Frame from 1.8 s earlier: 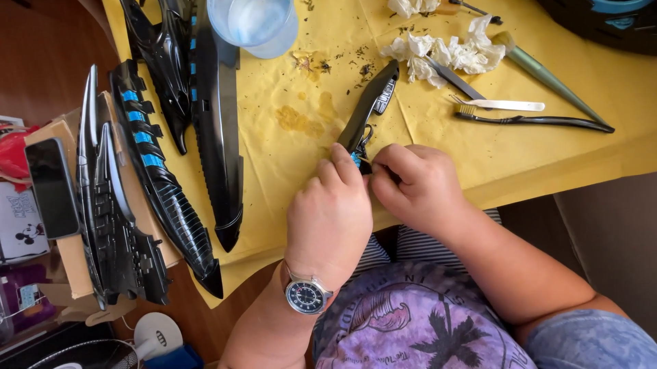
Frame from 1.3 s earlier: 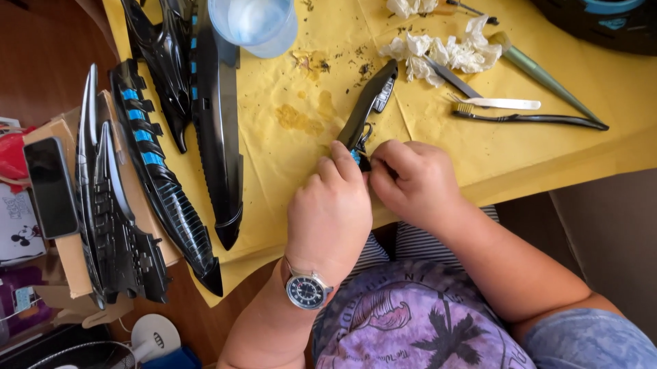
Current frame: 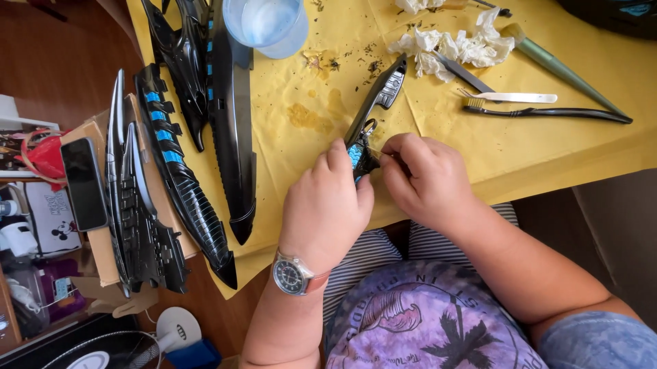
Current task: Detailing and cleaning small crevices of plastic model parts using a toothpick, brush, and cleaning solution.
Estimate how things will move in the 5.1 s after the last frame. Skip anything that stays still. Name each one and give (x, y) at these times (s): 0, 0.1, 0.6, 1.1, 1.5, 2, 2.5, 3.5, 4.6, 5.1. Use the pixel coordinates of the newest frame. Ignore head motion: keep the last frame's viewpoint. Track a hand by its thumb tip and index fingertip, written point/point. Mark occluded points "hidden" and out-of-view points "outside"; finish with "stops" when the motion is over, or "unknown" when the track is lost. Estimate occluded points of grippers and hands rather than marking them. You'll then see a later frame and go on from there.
right hand: (389, 155)/(387, 154) (381, 155)/(383, 152) (379, 157)/(381, 159) (380, 155)/(382, 157) (381, 153)/(380, 156) (377, 156)/(380, 160) (381, 154)/(380, 156) (377, 155)/(374, 159) (373, 153)/(374, 155) (382, 143)/(376, 147)

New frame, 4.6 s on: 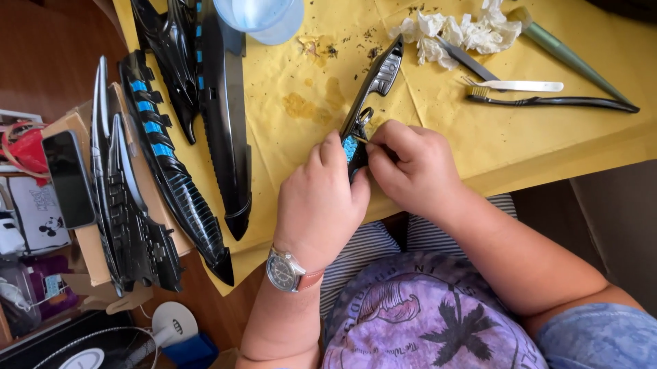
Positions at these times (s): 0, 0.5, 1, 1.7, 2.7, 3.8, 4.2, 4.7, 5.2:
black plastic model part with blue textured patch: (359, 104) (357, 104) (336, 120) (330, 122) stops
wooden toothpick: (361, 139) (370, 132) (395, 114) (412, 129) stops
silver-white tweezers: (518, 86) (518, 86) (518, 86) (531, 73) (342, 163) stops
left hand: (362, 177)/(334, 136) (363, 176)/(333, 138) (330, 182)/(305, 144) (328, 178)/(304, 153) (333, 177)/(303, 144) stops
right hand: (374, 144)/(375, 147) (383, 134)/(377, 138) (409, 126)/(405, 118) (516, 57)/(510, 58) (346, 161)/(345, 165) stops

